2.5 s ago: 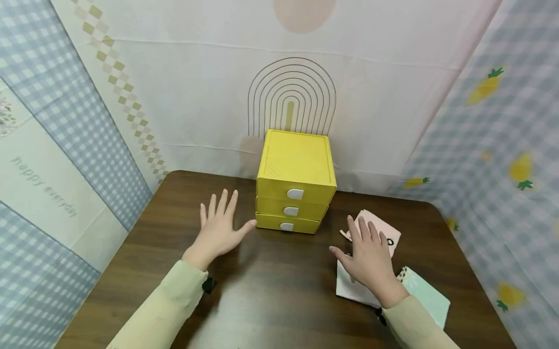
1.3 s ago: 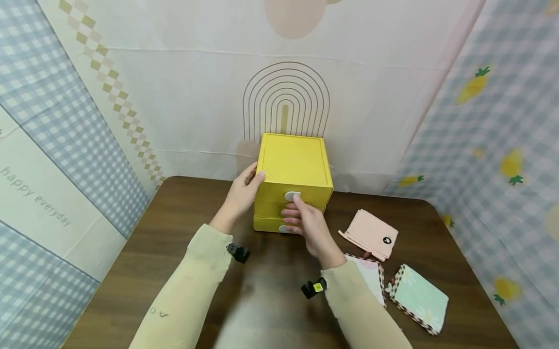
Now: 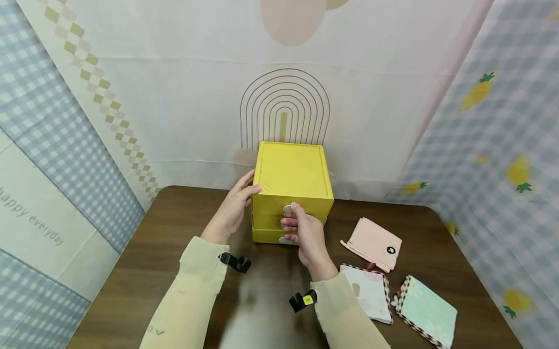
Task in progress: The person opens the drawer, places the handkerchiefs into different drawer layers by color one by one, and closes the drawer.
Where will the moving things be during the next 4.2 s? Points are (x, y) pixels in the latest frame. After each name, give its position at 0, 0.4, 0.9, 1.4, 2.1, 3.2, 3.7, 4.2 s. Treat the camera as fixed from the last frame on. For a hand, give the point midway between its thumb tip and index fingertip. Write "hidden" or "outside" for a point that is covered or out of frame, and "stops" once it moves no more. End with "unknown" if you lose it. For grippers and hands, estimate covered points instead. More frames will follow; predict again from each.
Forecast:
yellow top drawer with white handle: (292, 205) (291, 209) (292, 222) (292, 230) (291, 231) stops
right hand: (290, 209) (291, 214) (292, 231) (293, 246) (291, 248) (371, 278) (375, 278) (376, 277)

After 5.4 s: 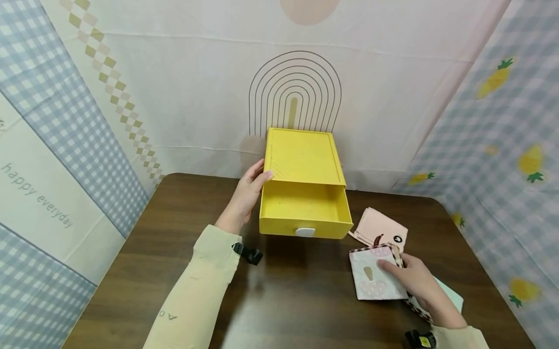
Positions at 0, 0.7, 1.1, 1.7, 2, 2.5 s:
white and pink handkerchief with checkered trim: (377, 273) (403, 197) (329, 182) (303, 196) (297, 202) (291, 202)
right hand: (383, 262) (415, 191) (343, 174) (321, 192) (316, 205) (309, 201)

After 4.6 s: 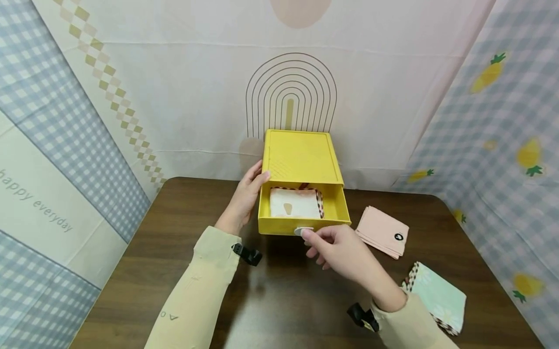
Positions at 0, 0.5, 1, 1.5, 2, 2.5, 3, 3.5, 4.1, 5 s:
yellow top drawer with white handle: (301, 222) (303, 220) (303, 219) (303, 215) (303, 203) (302, 187) (301, 188) (302, 193) stops
yellow middle drawer with white handle: hidden hidden hidden hidden hidden (288, 210) (288, 210) (292, 210) (295, 211) (298, 223)
right hand: (306, 240) (302, 237) (300, 234) (301, 229) (300, 216) (299, 197) (299, 201) (296, 214) (296, 216) (297, 236)

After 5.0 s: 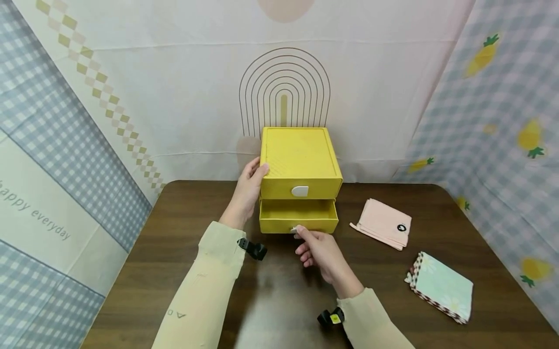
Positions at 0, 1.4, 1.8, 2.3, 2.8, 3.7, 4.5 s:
mint green handkerchief with checkered trim: (441, 287) (441, 287) (435, 285) (437, 286) (437, 286) (417, 279) (393, 240)
right hand: (298, 232) (367, 252) (435, 263) (447, 276) (449, 281) (431, 263) (406, 227)

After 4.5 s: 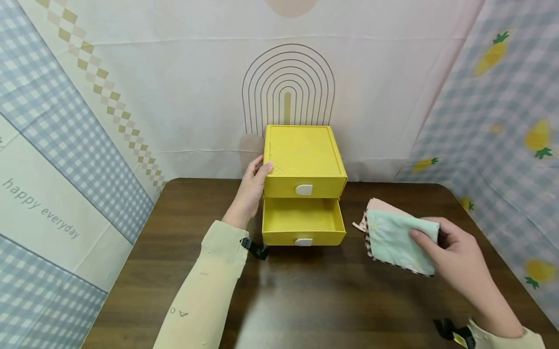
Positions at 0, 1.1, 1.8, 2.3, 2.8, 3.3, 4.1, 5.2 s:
mint green handkerchief with checkered trim: (401, 241) (304, 213) (298, 215) (291, 215) (292, 216) stops
right hand: (412, 228) (314, 194) (309, 202) (307, 211) (313, 214) (318, 209) (315, 202) (305, 249)

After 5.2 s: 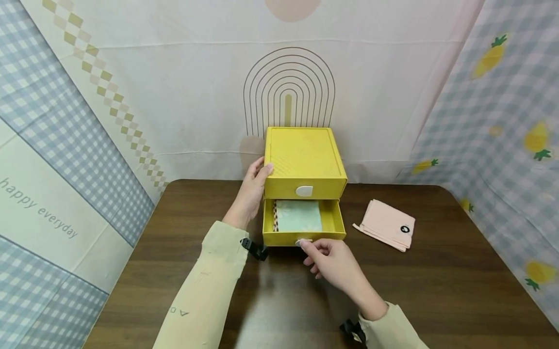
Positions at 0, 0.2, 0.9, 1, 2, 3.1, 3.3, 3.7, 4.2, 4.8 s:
yellow middle drawer with white handle: (302, 235) (303, 235) (302, 232) (301, 231) (300, 212) (298, 207) stops
right hand: (305, 249) (306, 248) (304, 243) (304, 242) (302, 220) (301, 211) (300, 210) (300, 217) (301, 224) (299, 226)

